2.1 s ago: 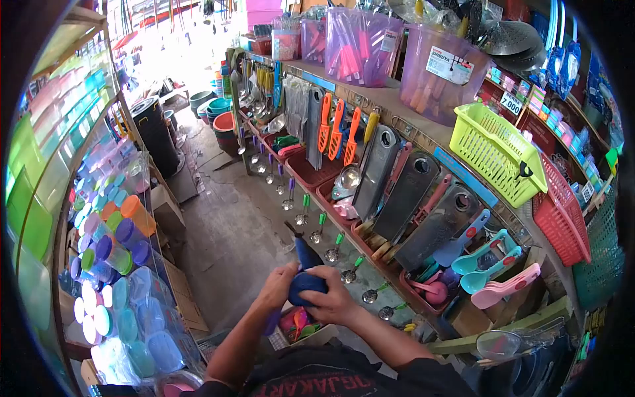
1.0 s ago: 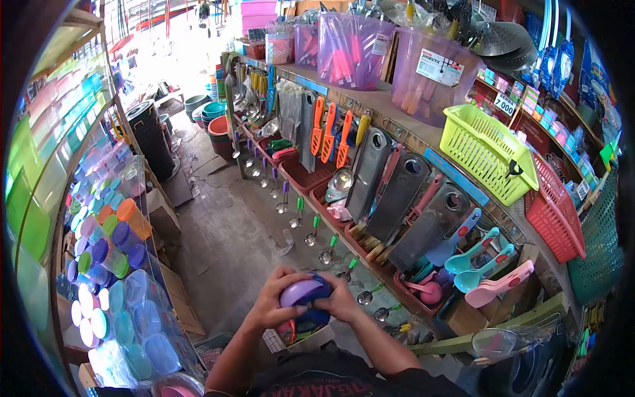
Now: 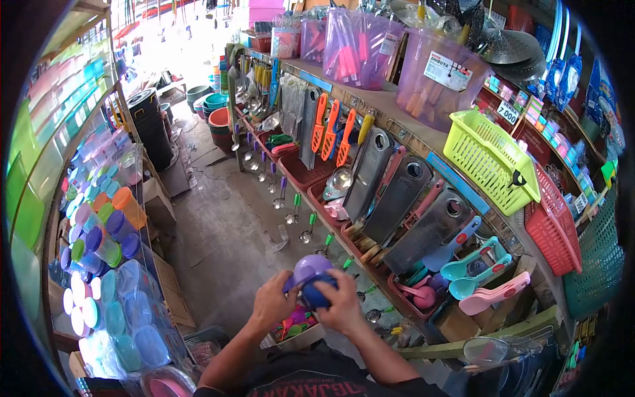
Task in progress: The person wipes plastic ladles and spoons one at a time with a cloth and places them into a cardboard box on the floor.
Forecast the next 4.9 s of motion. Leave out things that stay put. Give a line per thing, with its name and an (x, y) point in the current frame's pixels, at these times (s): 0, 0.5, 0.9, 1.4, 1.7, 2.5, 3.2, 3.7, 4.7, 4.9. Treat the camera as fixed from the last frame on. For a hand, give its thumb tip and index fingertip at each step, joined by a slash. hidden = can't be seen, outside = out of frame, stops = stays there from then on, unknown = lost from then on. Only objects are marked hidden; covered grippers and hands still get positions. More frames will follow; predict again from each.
blue cloth: (317, 292) (317, 281) (343, 284) (352, 287) (311, 296) (312, 293) (316, 292) (294, 318) (335, 327) (340, 342)
purple plastic ladle: (309, 271) (307, 260) (298, 272) (311, 295) (294, 261) (300, 256) (267, 255) (265, 265) (347, 276) (366, 293)
left hand: (298, 288)/(292, 278) (297, 286)/(294, 278) (299, 290)/(284, 282) (304, 309)/(292, 298) (282, 276)/(292, 276) (296, 285)/(293, 277) (274, 269)/(275, 265) (262, 268)/(276, 251) (330, 296)/(324, 292) (357, 311)/(349, 300)
right hand: (320, 303)/(319, 283) (311, 292)/(322, 278) (339, 291)/(348, 276) (342, 281)/(345, 277) (315, 296)/(323, 279) (301, 298)/(307, 285) (317, 280)/(324, 269) (284, 303)/(282, 291) (327, 327)/(336, 315) (333, 336)/(339, 327)

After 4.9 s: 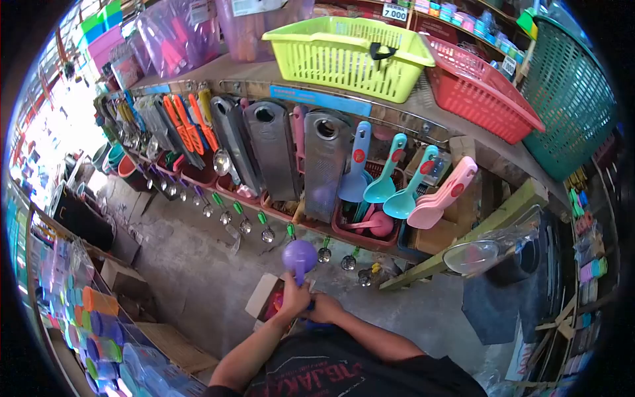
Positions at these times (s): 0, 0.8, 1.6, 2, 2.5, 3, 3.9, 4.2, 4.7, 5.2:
blue cloth: (313, 316) (356, 236) (350, 255) (275, 301) (303, 311) (299, 300) (300, 305) (298, 304) (285, 314) (247, 330)
purple plastic ladle: (300, 261) hidden (389, 204) stops
pink plastic ladle: hidden hidden hidden hidden hidden hidden (273, 308) (269, 307) (279, 319) (219, 331)
left hand: (307, 279)/(295, 272) (312, 288)/(308, 288) (288, 293)/(288, 291) (269, 304)/(271, 300) (281, 329)/(281, 333) (273, 315)/(268, 313) (273, 313)/(260, 312) (275, 312)/(262, 304) (283, 322)/(276, 317) (218, 333)/(211, 314)
right hand: (301, 315)/(304, 302) (341, 210)/(352, 205) (331, 248)/(341, 238) (267, 301)/(277, 285) (299, 311)/(304, 306) (296, 300)/(298, 295) (298, 304)/(301, 300) (297, 305)/(299, 301) (288, 321)/(283, 309) (241, 341)/(236, 325)

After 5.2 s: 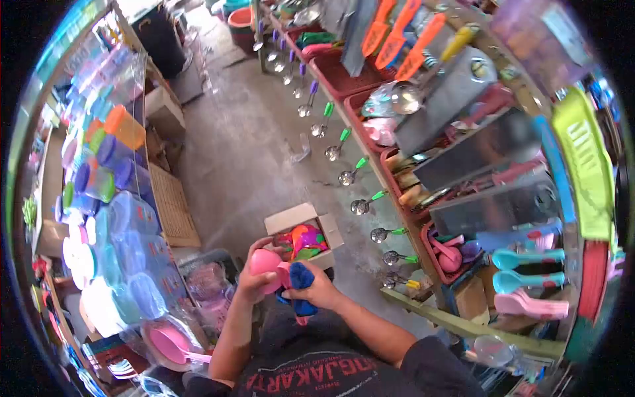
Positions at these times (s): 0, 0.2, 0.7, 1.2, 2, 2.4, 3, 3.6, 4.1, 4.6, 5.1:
blue cloth: (300, 286) (327, 271) (346, 270) (362, 268) (390, 297) (355, 286) (351, 278) (359, 322) (324, 285) (314, 289) (335, 273)
pink plastic ladle: (270, 270) (254, 269) (318, 254) (348, 252) (403, 243) (311, 226) (328, 241) (312, 308) (307, 223) (292, 247) (305, 277)
left hand: (273, 277)/(269, 240) (253, 265)/(245, 234) (334, 252)/(312, 216) (361, 264)/(349, 216) (378, 265)/(353, 191) (308, 223)/(302, 200) (315, 246)/(315, 228) (316, 266)/(313, 278) (276, 209)/(288, 212) (268, 225)/(286, 233) (291, 241)/(308, 257)
right hand: (286, 294)/(289, 271) (314, 276)/(327, 246) (332, 278)/(342, 259) (353, 267)/(371, 255) (374, 288)/(399, 274) (341, 292)/(350, 274) (335, 305)/(336, 293) (345, 298)/(341, 272) (325, 291)/(329, 266) (314, 314)/(313, 292) (327, 296)/(327, 276)

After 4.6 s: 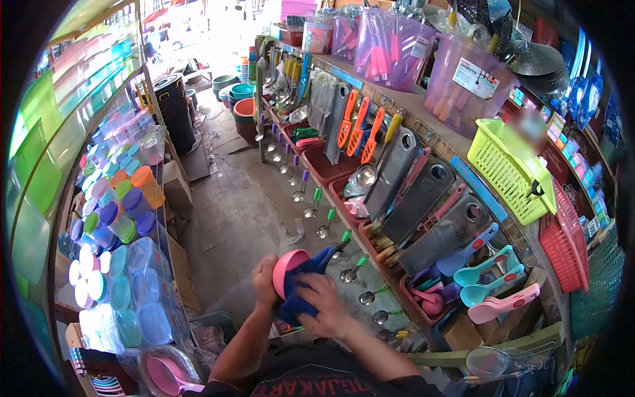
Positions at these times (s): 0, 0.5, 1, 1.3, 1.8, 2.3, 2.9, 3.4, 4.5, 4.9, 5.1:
blue cloth: (301, 286) (315, 281) (315, 295) (355, 292) (343, 318) (348, 336) (397, 332) (419, 312) (357, 327) (298, 330) (297, 332)
pink plastic ladle: (287, 272) (296, 288) (296, 280) (313, 304) (311, 276) (358, 269) (427, 299) (430, 294) (434, 290) stops
left hand: (272, 256)/(283, 262) (286, 262)/(297, 272) (281, 261)/(287, 270) (293, 272)/(293, 280) (285, 254)/(308, 262) (351, 259)/(346, 266) (398, 325)/(395, 313) (427, 303)/(420, 290) (354, 319)/(351, 317) (295, 326)/(290, 320) (283, 329)/(282, 325)
right hand: (301, 309)/(299, 285) (311, 299)/(309, 281) (300, 313)/(301, 297) (347, 314)/(353, 292) (344, 318)/(346, 295) (342, 320)/(350, 312) (400, 321)/(400, 320) (424, 296)/(419, 298) (364, 308)/(362, 317) (294, 320)/(292, 322) (296, 327)/(300, 327)

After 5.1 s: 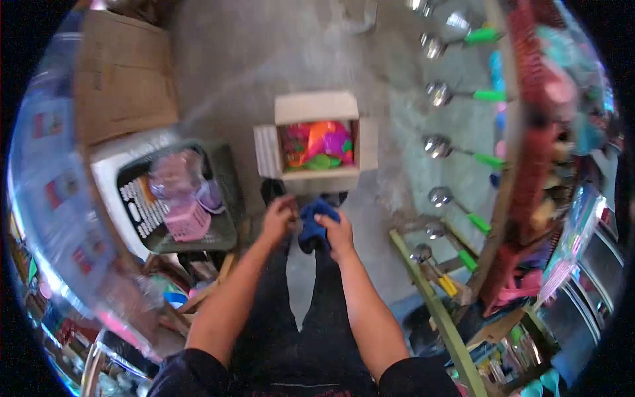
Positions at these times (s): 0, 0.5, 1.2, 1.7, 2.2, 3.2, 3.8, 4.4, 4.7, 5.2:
blue cloth: (316, 224) (321, 228) (328, 228) (383, 230) outside hidden outside outside hidden hidden
orange plastic rice spoon: (317, 135) (317, 135) (298, 144) (349, 227) (483, 391) hidden hidden hidden hidden hidden
magenta plastic spoon: (313, 150) (315, 148) (315, 151) (330, 158) hidden hidden hidden hidden hidden hidden
left hand: (292, 212)/(293, 198) (313, 158)/(305, 148) (304, 159)/(297, 160) (343, 261)/(348, 244) outside unknown
right hand: (318, 218)/(324, 210) (320, 223)/(326, 220) (329, 222)/(334, 219) (380, 232)/(400, 218) unknown

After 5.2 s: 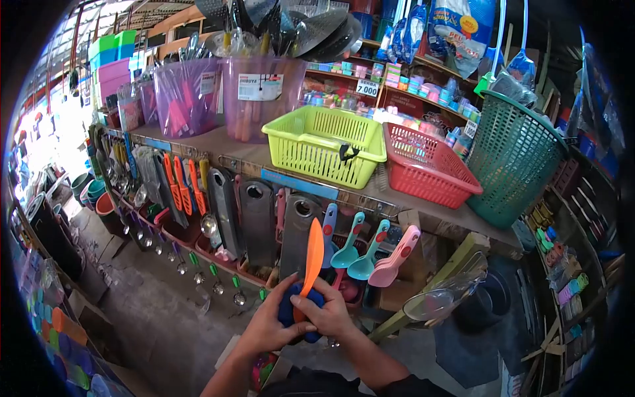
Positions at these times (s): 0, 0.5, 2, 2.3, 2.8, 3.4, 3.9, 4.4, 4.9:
blue cloth: (298, 308) (305, 313) (371, 279) (374, 324) (369, 342) (319, 336) (268, 345) (256, 350) (247, 336)
orange plastic rice spoon: (313, 263) (445, 118) hidden hidden hidden hidden hidden hidden hidden
left hand: (316, 329)/(293, 277) (311, 318)/(299, 295) (368, 289)/(367, 261) (372, 332)/(373, 308) (373, 350)/(368, 329) (321, 335)/(309, 327) (261, 337)/(253, 338) (251, 339)/(246, 344) (245, 350)/(224, 329)
right hand: (296, 299)/(296, 285) (432, 140)/(439, 126) (410, 164)/(416, 162) (416, 167)/(422, 164) (422, 162)/(423, 162) (426, 143)/(423, 137) (362, 242)/(360, 234) (260, 366)/(250, 334) (261, 337)/(266, 328)

